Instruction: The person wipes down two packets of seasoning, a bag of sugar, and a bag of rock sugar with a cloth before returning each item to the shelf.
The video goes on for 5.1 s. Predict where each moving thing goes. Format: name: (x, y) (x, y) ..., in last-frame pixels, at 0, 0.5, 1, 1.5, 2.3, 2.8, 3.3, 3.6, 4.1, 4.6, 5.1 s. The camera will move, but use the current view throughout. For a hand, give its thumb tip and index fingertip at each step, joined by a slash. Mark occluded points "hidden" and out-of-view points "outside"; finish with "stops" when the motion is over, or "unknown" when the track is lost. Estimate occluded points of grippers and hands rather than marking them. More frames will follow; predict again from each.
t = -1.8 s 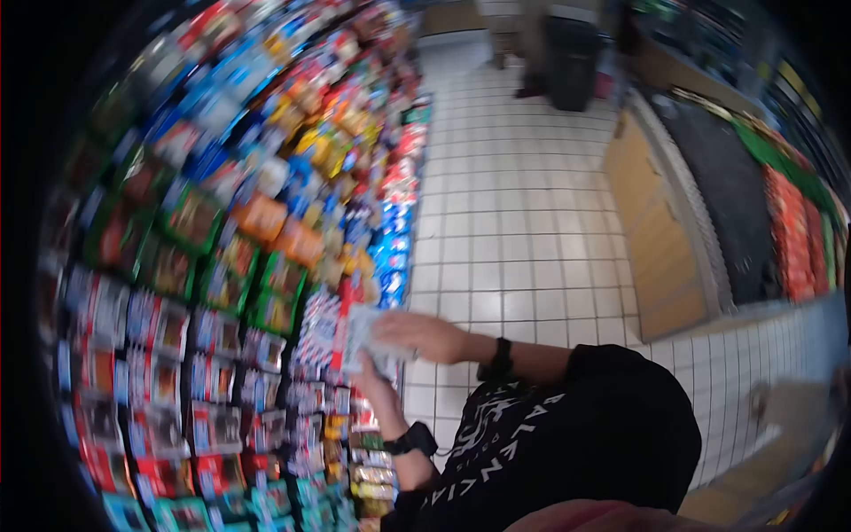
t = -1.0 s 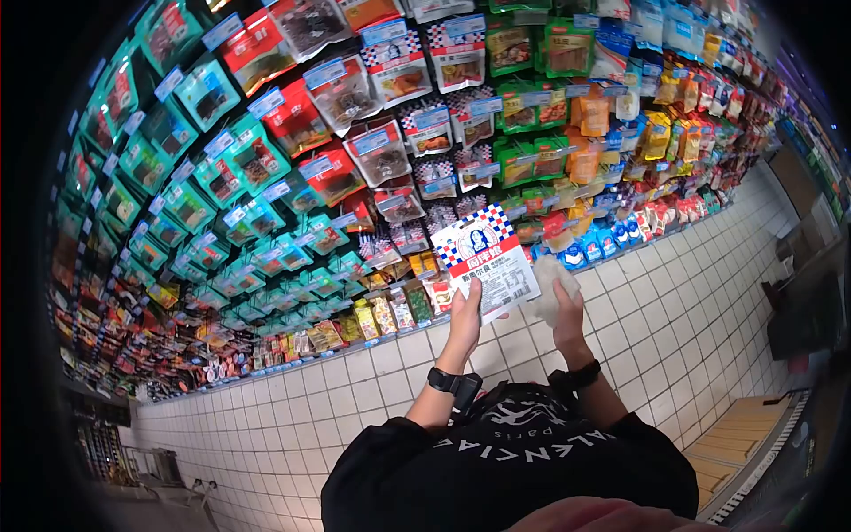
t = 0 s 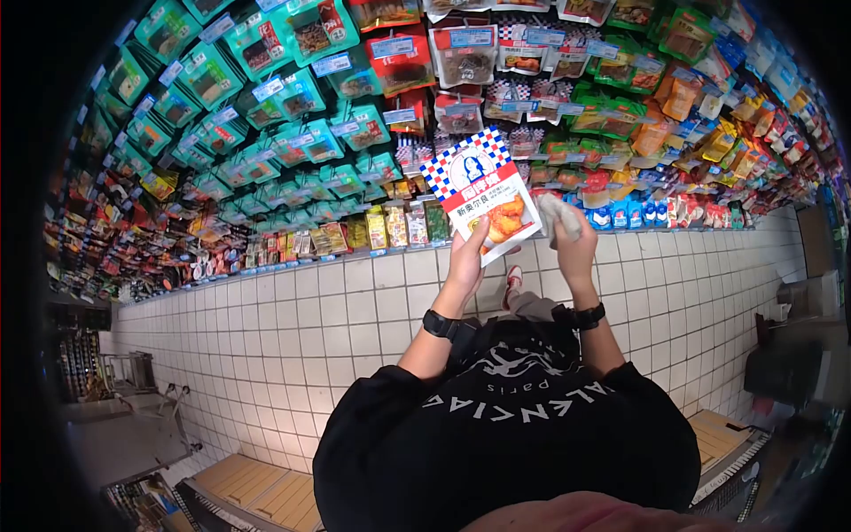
white cleaning cloth: (558, 218) (575, 172) (606, 65) (590, 31) (600, 30) (614, 23) (626, 40) (656, 59) (615, 148) (567, 235) (649, 241)
checkered seasoning packet with chicken wing picture: (481, 197) (525, 136) (559, 26) (536, 5) outside stops
checkered cinnamon bark packet: (585, 8) (585, 8) (585, 8) (585, 8) (585, 8) (585, 8) (593, 0) (617, 13) (541, 133) (555, 183) (604, 195)
left hand: (480, 215)/(488, 203) (530, 150)/(524, 135) (555, 15)/(546, 11) outside outside (586, 10)/outside (592, 5)/(589, 3) (614, 17)/(613, 16) (543, 159)/(534, 141) (540, 216)/(546, 202) (597, 225)/(600, 214)
right hand: (557, 220)/(558, 206) (554, 165)/(544, 157) (588, 49)/(586, 43) (574, 18)/(568, 12) (598, 13)/(601, 14) (607, 9)/(610, 6) (619, 26)/(620, 22) (645, 44)/(647, 41) (627, 144)/(627, 133) (569, 257)/(554, 221) (649, 230)/(645, 213)

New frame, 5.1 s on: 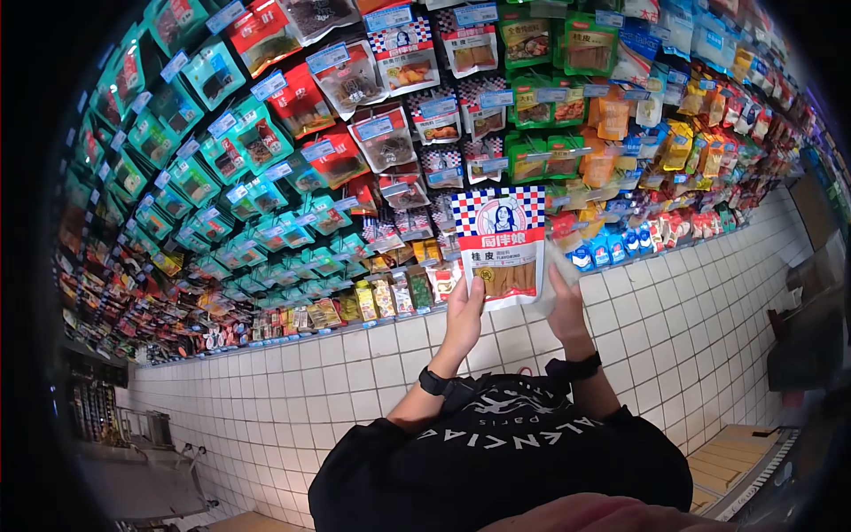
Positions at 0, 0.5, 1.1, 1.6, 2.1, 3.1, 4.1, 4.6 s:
white cleaning cloth: (555, 279) (497, 304) (457, 336) (465, 334) (510, 302) (563, 322) (562, 233) (569, 182)
checkered cinnamon bark packet: (501, 246) (459, 255) (432, 285) (460, 299) (495, 341) (527, 279) (548, 225) (529, 186)
left hand: (477, 278)/(487, 267) (485, 288)/(469, 253) (406, 297)/(450, 274) (442, 304)/(479, 294) (487, 309)/(511, 302) (512, 279)/(515, 271) (532, 233)/(541, 233) (511, 198)/(521, 195)
right hand: (548, 269)/(548, 252) (487, 315)/(486, 285) (465, 343)/(444, 319) (471, 346)/(453, 321) (506, 313)/(502, 289) (570, 330)/(555, 313) (568, 246)/(554, 217) (568, 199)/(563, 171)

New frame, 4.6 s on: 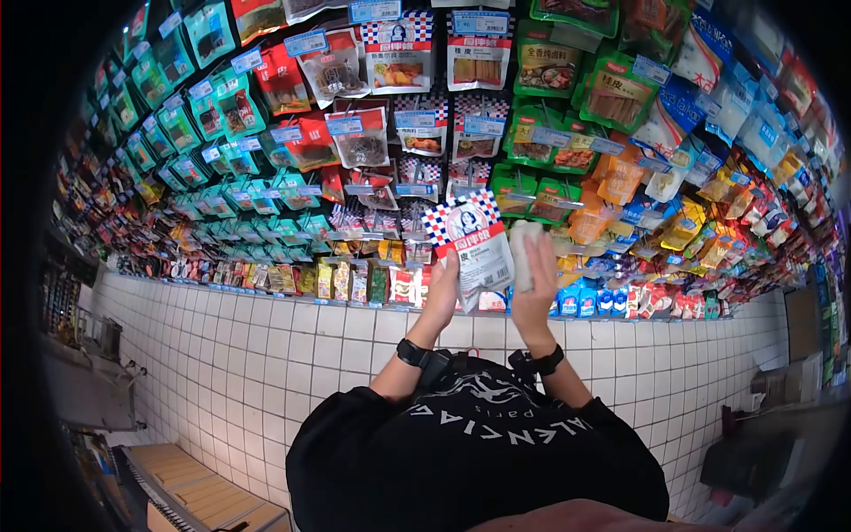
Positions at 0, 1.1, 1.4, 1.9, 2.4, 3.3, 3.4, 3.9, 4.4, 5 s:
white cleaning cloth: (523, 253) (477, 310) (516, 340) (494, 305) (474, 273) (510, 189) (514, 182) (536, 137) (520, 108) (514, 100)
checkered cinnamon bark packet: (472, 245) (463, 300) (457, 326) (484, 324) (459, 263) (484, 146) (482, 128) (507, 97) (484, 74) (481, 68)
left hand: (451, 249)/(470, 246) (443, 295)/(454, 314) (430, 316)/(448, 320) (471, 301)/(476, 312) (449, 238)/(451, 225) (452, 149)/(461, 152) (452, 125)/(464, 129) (466, 52)/(460, 35) (462, 23)/(463, 1) (456, 29)/(461, 15)
right hand: (515, 270)/(519, 238) (487, 337)/(474, 299) (513, 348)/(524, 324) (476, 330)/(472, 314) (454, 269)/(458, 257) (508, 166)/(512, 168) (505, 161)/(511, 162) (523, 115)/(526, 122) (504, 86)/(508, 92) (500, 78)/(504, 82)

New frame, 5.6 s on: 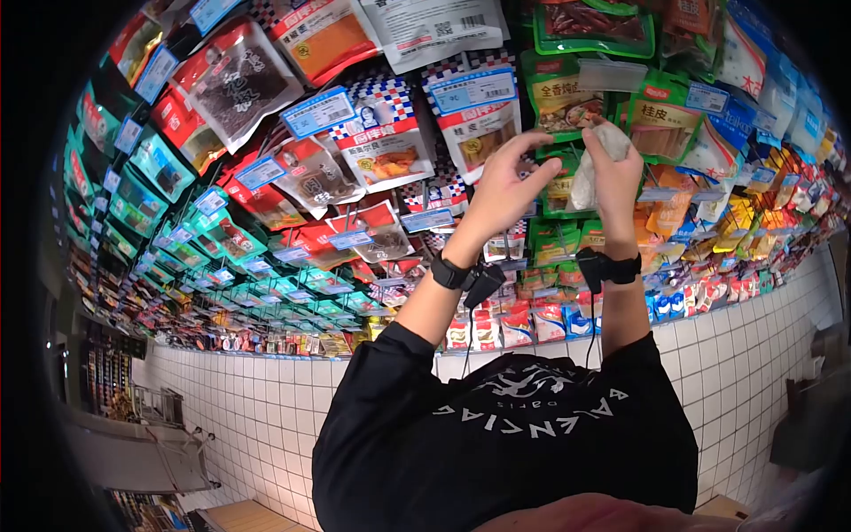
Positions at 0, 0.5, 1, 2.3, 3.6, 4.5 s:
white cleaning cloth: (596, 160) (609, 154) (647, 201) (586, 333) (668, 452) (600, 506)
green stew spice packet: (565, 98) (570, 101) (592, 139) (578, 295) (629, 429) (579, 459)
left hand: (558, 165)/(551, 142) (563, 141)/(554, 121) (577, 172)/(545, 133) (542, 328)/(553, 312) (608, 471)/(588, 446) (562, 495)/(593, 465)
right hand: (589, 129)/(593, 124) (601, 132)/(599, 126) (635, 175)/(633, 167) (581, 349)/(587, 318) (653, 457)/(668, 434) (607, 508)/(607, 504)

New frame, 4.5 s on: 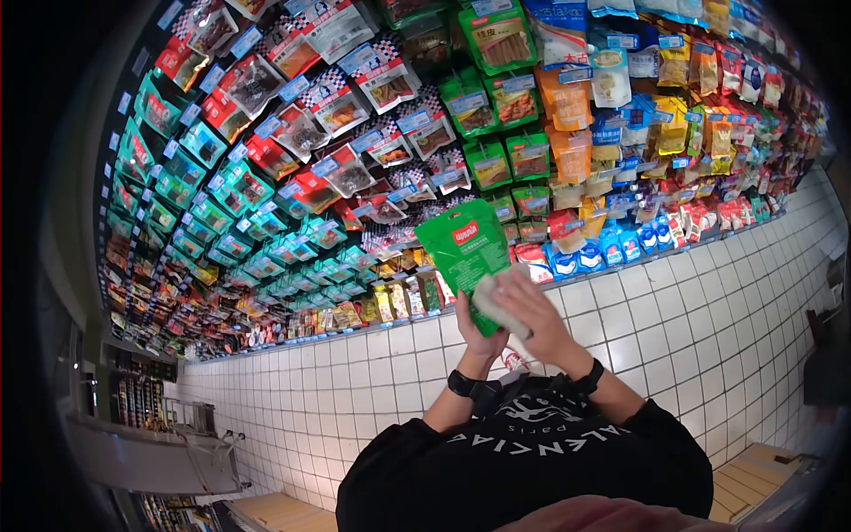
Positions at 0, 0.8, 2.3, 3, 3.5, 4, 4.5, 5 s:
white cleaning cloth: (497, 303) (529, 286) (431, 229) (467, 203) (476, 125) (460, 103) (447, 97) (456, 116)
green stew spice packet: (471, 261) (500, 263) (425, 212) (451, 163) (477, 82) (456, 63) (448, 58) (448, 62)
left hand: (457, 293)/(488, 269) (488, 292)/(510, 271) (434, 238)/(431, 215) (428, 165)/(428, 159) (420, 63)/(408, 53) (402, 34)/(399, 26) (408, 47)/(409, 38) (425, 107)/(420, 100)
right hand: (516, 318)/(496, 291) (530, 301)/(528, 265) (435, 245)/(422, 222) (459, 187)/(473, 171) (477, 101)/(480, 96) (459, 83)/(464, 77) (448, 73)/(452, 70) (453, 107)/(458, 102)

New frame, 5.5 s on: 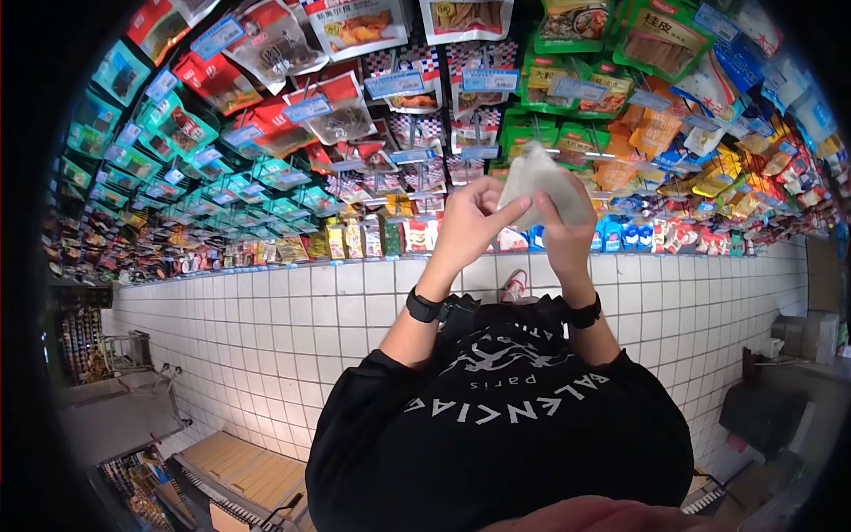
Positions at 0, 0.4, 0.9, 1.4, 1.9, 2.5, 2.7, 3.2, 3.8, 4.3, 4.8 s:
white cleaning cloth: (540, 189) (524, 250) (542, 271) (614, 304) (649, 331) (663, 351) (664, 359) (654, 366) (652, 312) (682, 183) (683, 82)
left hand: (527, 206)/(518, 188) (517, 261)/(507, 221) (523, 274)/(527, 245) (612, 303)/(611, 297) (647, 342)/(647, 340) (645, 352)/(647, 354) (655, 359)/(654, 356) (655, 375)/(654, 353) (654, 301)/(641, 281) (647, 154)/(637, 143) (661, 52)/(626, 19)
right hand: (539, 195)/(551, 171) (567, 252)/(575, 219) (563, 275)/(566, 259) (623, 330)/(644, 316) (658, 351)/(665, 346) (652, 376)/(660, 373) (653, 386)/(662, 377) (662, 373)/(670, 357) (658, 310)/(655, 293) (695, 179)/(691, 166) (699, 78)/(695, 60)

